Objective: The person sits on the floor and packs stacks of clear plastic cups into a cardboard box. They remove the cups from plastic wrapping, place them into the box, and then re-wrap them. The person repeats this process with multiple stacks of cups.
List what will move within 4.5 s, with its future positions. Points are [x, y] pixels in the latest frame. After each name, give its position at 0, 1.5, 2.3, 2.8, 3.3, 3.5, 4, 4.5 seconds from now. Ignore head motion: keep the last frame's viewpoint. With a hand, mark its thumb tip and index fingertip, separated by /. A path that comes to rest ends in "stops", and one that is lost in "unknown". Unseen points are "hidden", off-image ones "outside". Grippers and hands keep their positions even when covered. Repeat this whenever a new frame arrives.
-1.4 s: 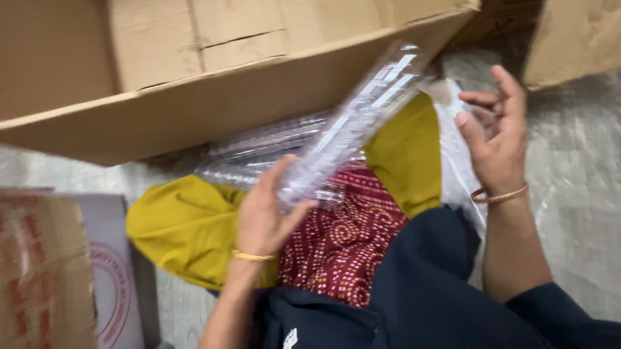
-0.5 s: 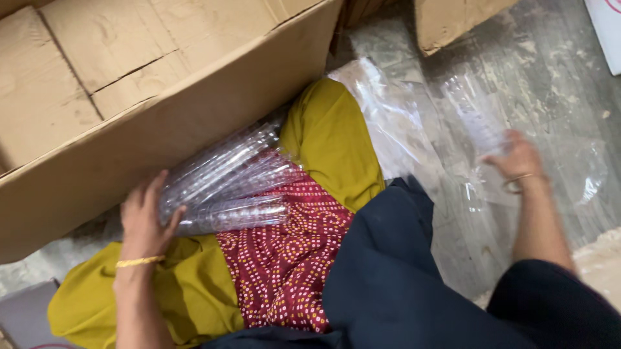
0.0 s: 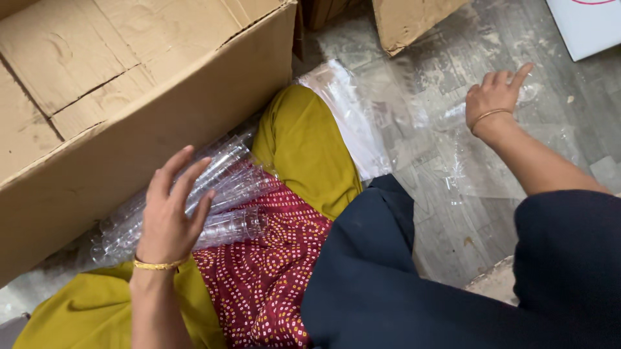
stack of clear plastic cups: [480, 107] [447, 115] stops
clear plastic bag: hidden [239, 148] [108, 231] [57, 250] [61, 272] [64, 282] [44, 343] [63, 336]
clear plastic bag: hidden [313, 132] [306, 126] [254, 129] [235, 168] stops
left hand: [213, 193]/[206, 160] [199, 160]/[194, 136] outside/[6, 264] outside outside outside outside outside
right hand: [475, 95]/[483, 91] [324, 143]/[335, 119] [343, 110]/[336, 106] [246, 164]/[245, 137] [215, 170]/[212, 130] [148, 205]/[148, 187] [147, 199]/[143, 219] [161, 216]/[158, 212]

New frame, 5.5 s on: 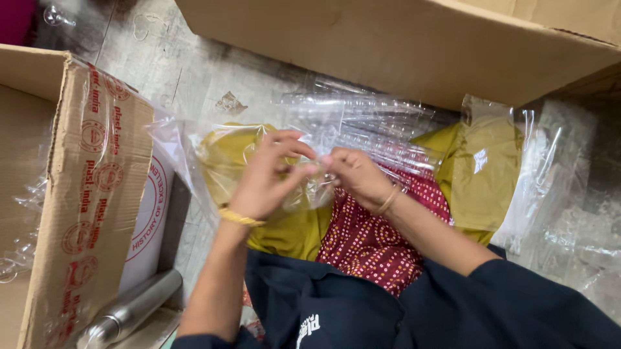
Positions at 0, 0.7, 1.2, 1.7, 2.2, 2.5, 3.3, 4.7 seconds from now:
stack of clear plastic cups: [357, 110] [357, 110] [362, 111] [407, 105] [437, 179] [468, 177] [411, 87] [443, 129]
clear plastic bag: [257, 160] [278, 171] [266, 194] [279, 184] [326, 85] stops
left hand: [298, 166]/[298, 156] [225, 159]/[242, 142] [229, 195]/[231, 168] [244, 164]/[262, 146] [357, 195]/[364, 182] [400, 207]/[406, 169] outside [408, 184]/[426, 102]
right hand: [329, 157]/[335, 170] [345, 179]/[351, 169] [313, 125]/[281, 96] [390, 95]/[372, 21] [468, 131]/[487, 90] [562, 130]/[559, 123] [423, 195]/[412, 145] outside

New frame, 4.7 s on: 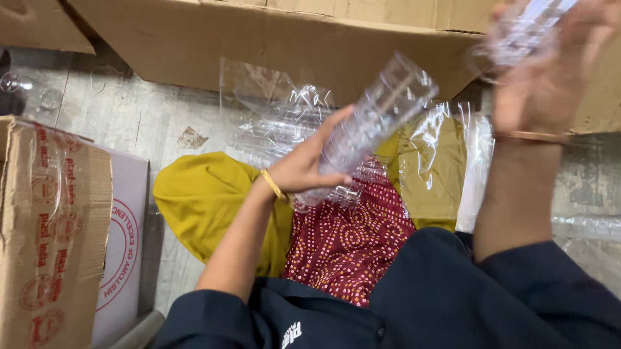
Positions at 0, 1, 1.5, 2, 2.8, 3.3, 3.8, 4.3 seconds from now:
stack of clear plastic cups: [367, 128] [278, 76] [267, 63] [312, 73] [327, 73] [413, 100] [437, 100] [414, 98]
clear plastic bag: [277, 107] [277, 107] [277, 107] [277, 107] [277, 107] [277, 107] [267, 99] [252, 88]
single clear plastic cup: [524, 37] [501, 64] hidden hidden hidden hidden hidden hidden
single clear plastic cup: hidden hidden hidden outside [409, 173] hidden hidden hidden
left hand: [350, 184]/[350, 106] [316, 109]/[268, 78] [313, 119]/[262, 82] [348, 128]/[303, 82] [341, 100]/[320, 63] [349, 107]/[349, 87] [309, 119]/[311, 118] [250, 79]/[252, 58]
right hand: [576, 29]/outside [482, 76]/[490, 63] [493, 105]/[523, 70] [620, 244]/outside [413, 190]/[432, 167] [400, 192]/[412, 156] [407, 178]/[439, 152] [401, 179]/[437, 141]

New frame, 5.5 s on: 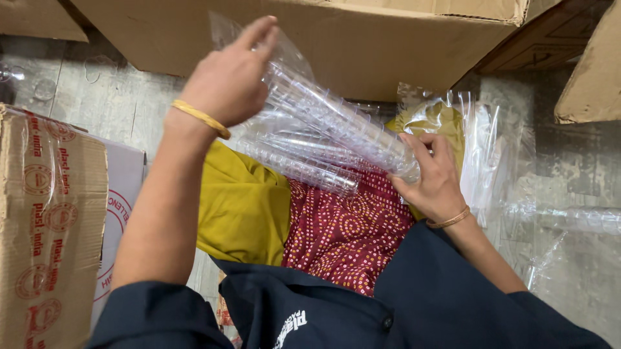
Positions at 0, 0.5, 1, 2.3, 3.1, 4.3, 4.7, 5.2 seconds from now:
stack of clear plastic cups: [335, 121] [213, 129] [232, 248] [197, 226] [204, 244] [144, 234] [158, 227] [208, 242]
stack of clear plastic cups: [296, 165] [296, 165] [296, 165] [316, 134] [272, 122] [271, 115] [314, 143] [190, 210]
clear plastic bag: [262, 82] [240, 99] [229, 224] [200, 197] [212, 213] [177, 201] [192, 190] [199, 219]
left hand: [252, 83]/[270, 32] [371, 171]/[413, 116] [253, 140]/[237, 73] [177, 110]/[181, 64] [204, 135]/[218, 112] [144, 120]/[159, 56] [164, 100]/[194, 64] [275, 142]/[298, 104]
right hand: [393, 175]/[404, 133] [317, 184]/[295, 146] [277, 189]/[274, 182] [377, 191]/[372, 150] [287, 143]/[304, 48] [324, 175]/[331, 132] [378, 168]/[379, 128] [284, 202]/[262, 189]

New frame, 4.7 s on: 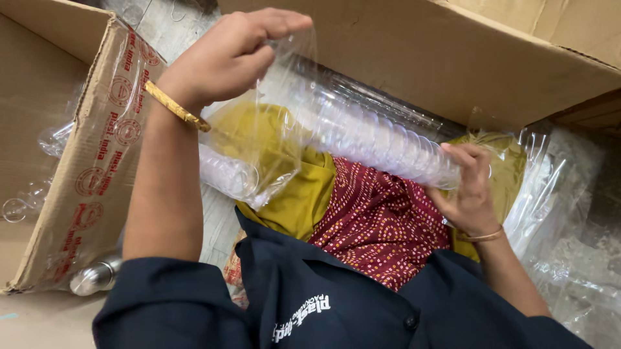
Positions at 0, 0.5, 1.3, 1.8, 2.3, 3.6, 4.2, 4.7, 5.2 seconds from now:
stack of clear plastic cups: [218, 170] hidden [325, 134] [242, 107] [289, 203] [222, 183] [226, 30] [204, 24] [207, 48]
stack of clear plastic cups: [374, 139] [252, 164] [279, 164] [246, 163] [263, 185] [230, 153] [260, 39] [220, 21] [225, 47]
stack of clear plastic cups: [391, 141] [391, 141] [384, 135] [386, 151] [464, 110] [252, 120] [275, 23] [230, 1] [237, 31]
clear plastic bag: [257, 145] [281, 180] [340, 116] [263, 119] [293, 180] [233, 136] [270, 28] [223, 13] [225, 41]
left hand: [263, 53]/[302, 27] [351, 125]/[385, 95] [320, 122]/[340, 74] [305, 103]/[325, 66] [322, 105]/[339, 77] [423, 116]/[441, 67] [333, 180]/[336, 191] [348, 161]/[352, 169] [339, 122]/[339, 121]
right hand: [427, 183]/[445, 144] [335, 184]/[322, 165] [346, 138]/[333, 115] [362, 108]/[360, 65] [551, 97]/[587, 96] [329, 187]/[316, 141] [369, 73]/[366, 56] [291, 47]/[296, 45] [290, 94]/[290, 101]

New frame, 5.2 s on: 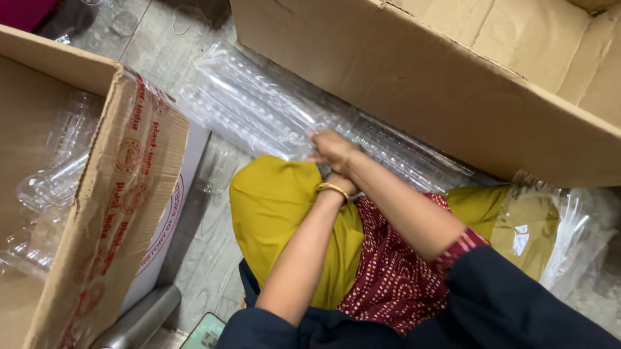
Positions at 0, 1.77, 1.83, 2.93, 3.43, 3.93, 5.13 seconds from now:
stack of clear plastic cups: [238, 124] [207, 106] stops
stack of clear plastic cups: [250, 105] [210, 73] stops
stack of clear plastic cups: [264, 85] [227, 52] stops
clear plastic bag: [254, 105] [212, 75] stops
clear plastic bag: [524, 228] [514, 248] [509, 242] [413, 221] [397, 216] [392, 205] [349, 188]
left hand: [359, 163]/[357, 159] [266, 186]/[264, 180] [344, 199]/[344, 193] [364, 178]/[374, 172] [342, 169]/[352, 161] [403, 193]/[383, 163] [322, 216]/[339, 178]
right hand: [308, 132]/[306, 137] [495, 257]/[526, 241] [482, 255]/[500, 239] [509, 261]/[514, 256] [513, 257]/[506, 259] [473, 230]/[473, 226] [392, 197]/[385, 188]

